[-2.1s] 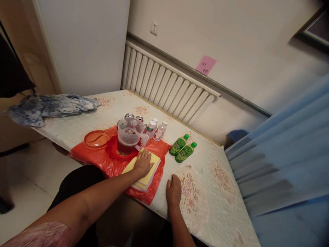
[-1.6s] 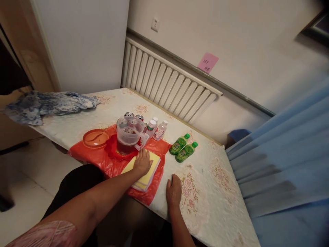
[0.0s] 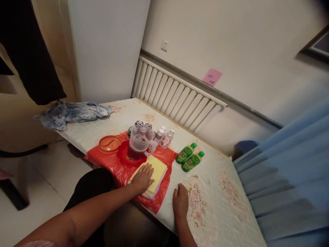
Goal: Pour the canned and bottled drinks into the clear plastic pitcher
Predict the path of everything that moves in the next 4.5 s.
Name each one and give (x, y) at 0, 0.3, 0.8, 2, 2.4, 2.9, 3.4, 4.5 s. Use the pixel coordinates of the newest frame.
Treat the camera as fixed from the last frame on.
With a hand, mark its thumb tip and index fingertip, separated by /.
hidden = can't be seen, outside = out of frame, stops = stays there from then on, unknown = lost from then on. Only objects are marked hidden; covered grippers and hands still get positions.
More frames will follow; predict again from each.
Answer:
clear tea bottle with peach label: (168, 139) (168, 139) (168, 139) (167, 142) (166, 153) (156, 176) (149, 187) (142, 198)
white bottle cap: (172, 131) (172, 131) (172, 131) (172, 137) (178, 148) (169, 172) (161, 180) (158, 176)
left hand: (153, 179)/(154, 169) (153, 179)/(154, 170) (152, 179)/(153, 170) (152, 180)/(153, 171) (150, 179)/(152, 169) (150, 186)/(151, 165) (144, 202)/(148, 179) (142, 209)/(150, 187)
right hand: (177, 190)/(178, 184) (177, 190)/(178, 185) (178, 184)/(179, 179) (172, 139)/(170, 135) (176, 150)/(175, 144) (165, 175)/(162, 167) (157, 184)/(155, 173) (158, 180)/(158, 171)

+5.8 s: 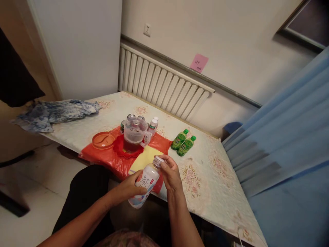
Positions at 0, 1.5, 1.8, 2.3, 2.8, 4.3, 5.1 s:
clear tea bottle with peach label: (145, 184) (145, 186) (146, 186) (145, 186) (145, 186) (133, 184) (112, 147)
white bottle cap: (158, 161) (160, 162) (160, 162) (160, 162) (160, 163) (151, 158) (148, 160)
left hand: (147, 191)/(151, 174) (148, 192)/(151, 176) (148, 192)/(151, 176) (148, 192)/(151, 176) (148, 193)/(151, 177) (133, 190)/(137, 175) (117, 151)/(109, 143)
right hand: (161, 163)/(160, 158) (162, 165)/(162, 158) (161, 165)/(162, 159) (163, 165)/(162, 158) (161, 166)/(163, 158) (152, 153)/(151, 156) unknown

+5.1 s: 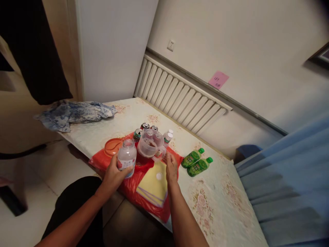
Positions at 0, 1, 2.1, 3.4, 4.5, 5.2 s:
clear tea bottle with peach label: (126, 158) (128, 137) (147, 149) stops
clear plastic pitcher: (149, 147) (150, 144) (168, 154) (168, 154) (168, 154) (163, 153)
left hand: (132, 165)/(124, 154) (131, 142)/(127, 137) (144, 157)/(146, 145) stops

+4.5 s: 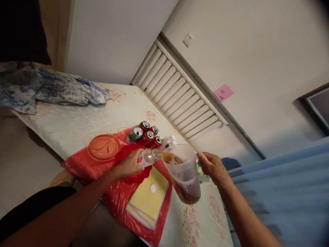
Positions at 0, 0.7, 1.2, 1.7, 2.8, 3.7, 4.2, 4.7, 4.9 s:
clear tea bottle with peach label: (147, 158) (147, 157) (144, 150) (131, 139) (125, 170) (163, 223) (175, 238) (169, 227) (170, 225)
white bottle cap: (153, 187) (153, 187) (153, 187) (153, 187) (157, 190) (220, 242) outside (191, 221) (193, 215)
clear plastic pitcher: (184, 175) (176, 172) (170, 170) (152, 154) stops
left hand: (142, 167)/(145, 151) (142, 167)/(145, 152) (142, 160)/(144, 145) (133, 149)/(128, 135) (130, 182)/(123, 162) outside/(161, 208) outside/(164, 213) outside/(167, 212) (170, 246)/(170, 208)

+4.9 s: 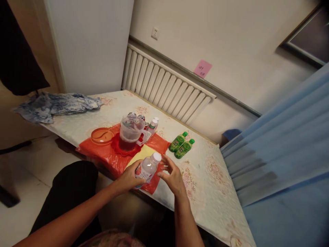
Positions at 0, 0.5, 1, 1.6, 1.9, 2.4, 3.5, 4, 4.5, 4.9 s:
clear tea bottle with peach label: (147, 169) (158, 169) (183, 170) (195, 160) (194, 156) (193, 154) stops
white bottle cap: (157, 157) (167, 161) (194, 163) (204, 156) (201, 151) (199, 148) stops
left hand: (146, 179)/(148, 161) (154, 181)/(156, 164) (153, 163)/(153, 159) (149, 163)/(148, 162) stops
right hand: (156, 172)/(162, 154) (154, 178)/(157, 165) (181, 174)/(184, 168) (193, 162)/(197, 160) (191, 157)/(195, 155) (187, 159)/(191, 157) (184, 160)/(189, 160) (185, 164)/(190, 163) (183, 175)/(183, 171) (180, 177)/(180, 172)

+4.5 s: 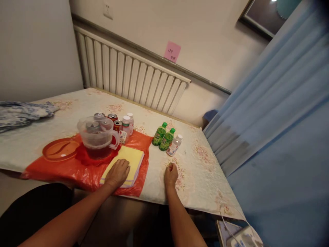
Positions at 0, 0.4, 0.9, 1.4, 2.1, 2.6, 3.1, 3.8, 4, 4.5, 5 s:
clear tea bottle with pale floral label: (130, 123) (130, 123) (130, 123) (130, 123) (130, 123) (130, 123) (130, 123) (130, 123) (130, 123) (137, 126) (138, 147)
left hand: (129, 166)/(129, 167) (128, 166)/(128, 168) (127, 168)/(128, 169) (128, 164)/(130, 165) (127, 161)/(128, 162) (127, 162)/(128, 162) (129, 162)/(130, 163) (126, 163)/(128, 163) (126, 164)/(127, 164) (125, 166)/(128, 165) (127, 164)/(127, 150)
right hand: (170, 168)/(170, 163) (167, 170)/(167, 165) (166, 170)/(166, 166) (165, 169)/(166, 166) (165, 169)/(165, 166) (165, 168)/(165, 165) (166, 168)/(165, 165) (148, 131)/(147, 125) (136, 122)/(130, 111) (138, 122)/(134, 120) (144, 138)/(139, 135)

